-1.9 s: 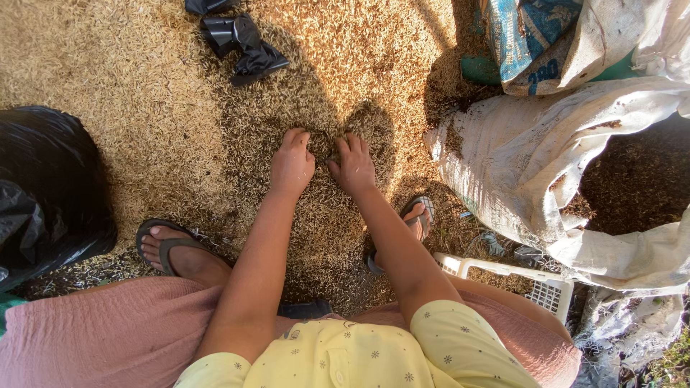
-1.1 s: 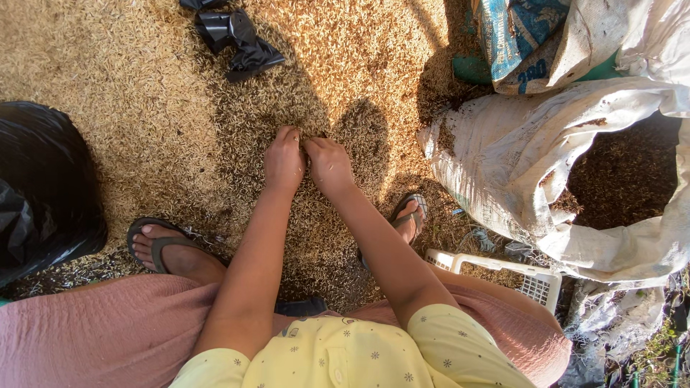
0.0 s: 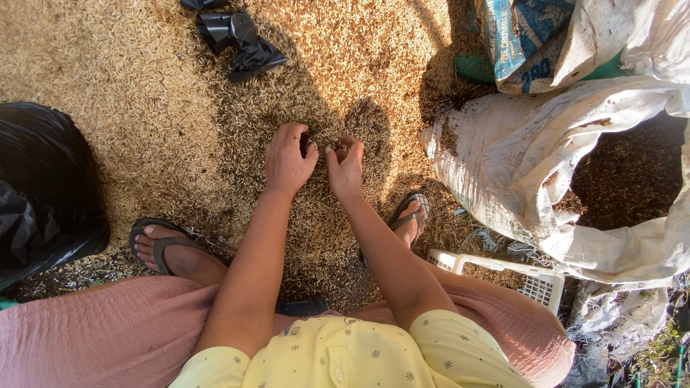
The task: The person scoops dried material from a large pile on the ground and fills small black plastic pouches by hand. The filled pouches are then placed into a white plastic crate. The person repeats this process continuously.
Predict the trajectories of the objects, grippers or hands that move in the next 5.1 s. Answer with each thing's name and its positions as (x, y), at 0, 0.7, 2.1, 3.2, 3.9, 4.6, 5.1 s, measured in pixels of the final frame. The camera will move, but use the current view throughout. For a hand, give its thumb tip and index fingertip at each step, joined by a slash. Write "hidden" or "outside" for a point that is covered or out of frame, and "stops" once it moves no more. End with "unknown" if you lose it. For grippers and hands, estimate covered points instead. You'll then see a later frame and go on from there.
left hand: (313, 144)/(304, 128) (304, 137)/(306, 135) (301, 147)/(288, 136) (293, 153)/(301, 138) (301, 155)/(295, 166) (300, 130)/(293, 135) (304, 122)/(301, 118)
right hand: (330, 149)/(345, 140) (313, 154)/(314, 142) (597, 94)/(589, 90) (328, 143)/(326, 130) (313, 158)/(329, 134) (309, 151)/(312, 130) (320, 150)/(336, 135)

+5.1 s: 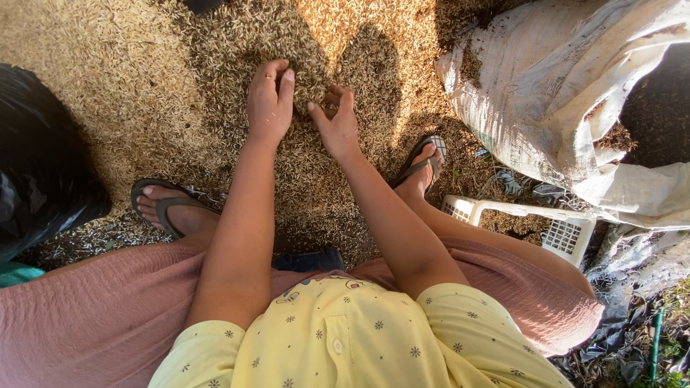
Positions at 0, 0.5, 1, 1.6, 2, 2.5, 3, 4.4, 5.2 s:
small black plastic pouch: (303, 91) (298, 92) (301, 95) (302, 94) (303, 93) (299, 99) (407, 50) (466, 221) hidden
small black plastic pouch: (204, 4) (204, 4) (204, 4) (204, 4) (204, 4) (204, 4) (204, 4) hidden outside
left hand: (290, 67)/(287, 63) (292, 79)/(292, 79) (297, 79)/(293, 80) (294, 80)/(297, 82) (293, 99)/(277, 95) (289, 103)/(283, 90) (249, 58)/(241, 55) (207, 159)/(181, 126) (198, 19)/outside
right hand: (313, 102)/(331, 83) (305, 105)/(300, 82) (315, 102)/(327, 88) (305, 103)/(303, 88) (305, 111)/(319, 86) (305, 101)/(309, 84) (436, 47)/(430, 42) (472, 224)/(466, 231) (550, 271)/(534, 274)

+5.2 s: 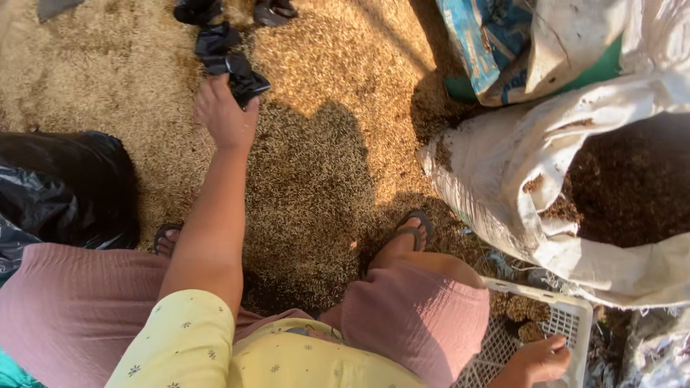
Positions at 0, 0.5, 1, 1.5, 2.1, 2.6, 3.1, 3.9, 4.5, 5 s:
small black plastic pouch: (249, 86) (316, 98) (294, 110) (293, 106) (310, 100) (280, 85) (295, 89) (262, 105) (291, 140) (289, 151)
left hand: (254, 101)/(223, 78) (300, 100)/(296, 99) (232, 136)/(220, 127) (264, 146)/(258, 138) (257, 123)/(256, 119) (248, 93)/(242, 92) (251, 92)/(267, 83) (234, 100)/(239, 87) (272, 135)/(276, 122) (273, 144)/(278, 131)
right hand: (563, 334)/(550, 341) (408, 153)/(420, 116) (274, 158)/(280, 148) (270, 159)/(269, 155) (303, 148)/(282, 128) (276, 131)/(256, 106) (293, 144)/(300, 121) (298, 172)/(290, 155) (356, 100)/(374, 93) (326, 160)/(325, 143)

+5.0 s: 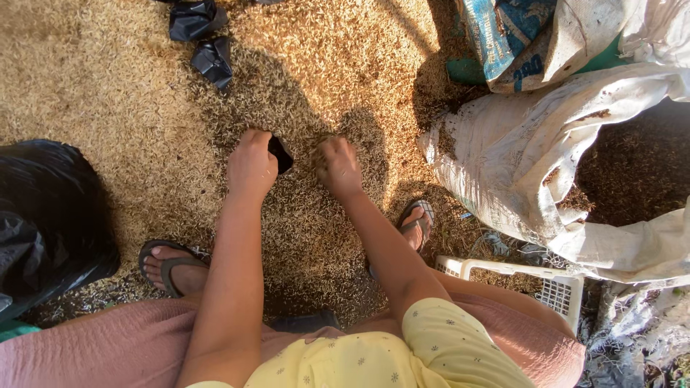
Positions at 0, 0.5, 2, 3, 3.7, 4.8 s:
small black plastic pouch: (278, 155) (297, 156) (293, 163) (286, 154) (282, 164) (275, 159)
left hand: (264, 154)/(268, 138) (282, 159)/(286, 144) (278, 163)/(289, 147) (267, 152)/(264, 144) (277, 163)/(269, 175) (264, 147)/(261, 153)
right hand: (321, 164)/(319, 145) (311, 140)/(304, 132) (347, 150)/(358, 139) (298, 165)/(297, 148) (289, 166)/(288, 158) (276, 160)/(275, 154)

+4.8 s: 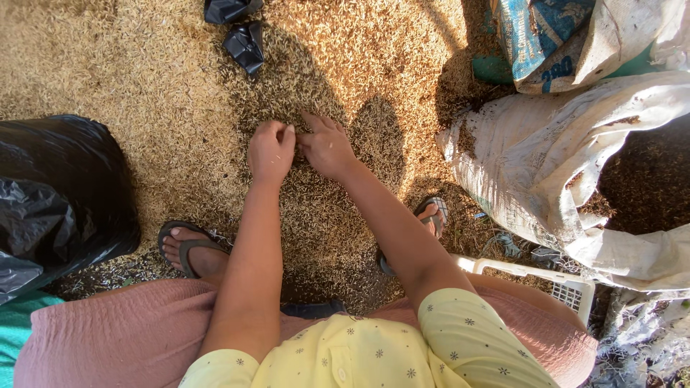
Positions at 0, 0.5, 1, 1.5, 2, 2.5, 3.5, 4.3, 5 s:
small black plastic pouch: (299, 142) (307, 145) (313, 149) (312, 150) (312, 150) (311, 152) (300, 146) (309, 149) (307, 148)
left hand: (289, 130)/(285, 136) (296, 144)/(295, 129) (308, 156)/(309, 152) (304, 149)/(299, 141) (300, 140)/(293, 139) (297, 147)/(305, 139) (295, 152)/(285, 149) (303, 142)/(300, 142) (301, 141)/(295, 139)
right hand: (300, 144)/(299, 138) (321, 152)/(320, 136) (322, 173)/(315, 159) (326, 158)/(323, 146) (334, 141)/(344, 109) (347, 144)/(351, 133) (317, 148)/(319, 129) (317, 150)/(315, 135) (318, 149)/(326, 132)

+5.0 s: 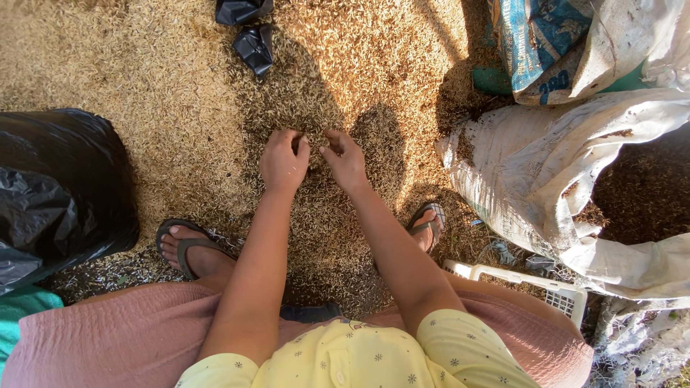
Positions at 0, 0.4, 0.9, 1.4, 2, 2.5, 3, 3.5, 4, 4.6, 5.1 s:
small black plastic pouch: (308, 148) (309, 148) (308, 150) (309, 145) (303, 150) (306, 145) (659, 210) (519, 311) (498, 283) (494, 284) (492, 289)
left hand: (303, 141)/(296, 138) (301, 140)/(301, 140) (300, 138)/(295, 134) (304, 137)/(305, 135) (303, 153)/(282, 141) (306, 148)/(290, 136) (270, 135)/(273, 128) (235, 182)/(233, 190) (232, 201)/(228, 204) (241, 201)/(236, 198) (255, 191)/(246, 202)
right hand: (319, 149)/(327, 133) (314, 156)/(314, 141) (311, 159)/(329, 137) (313, 155)/(313, 144) (304, 165)/(319, 140) (316, 142)/(317, 135) outside/(689, 215) (532, 319)/(523, 318) (506, 289)/(496, 295) (502, 292)/(494, 293) (517, 306)/(504, 308)

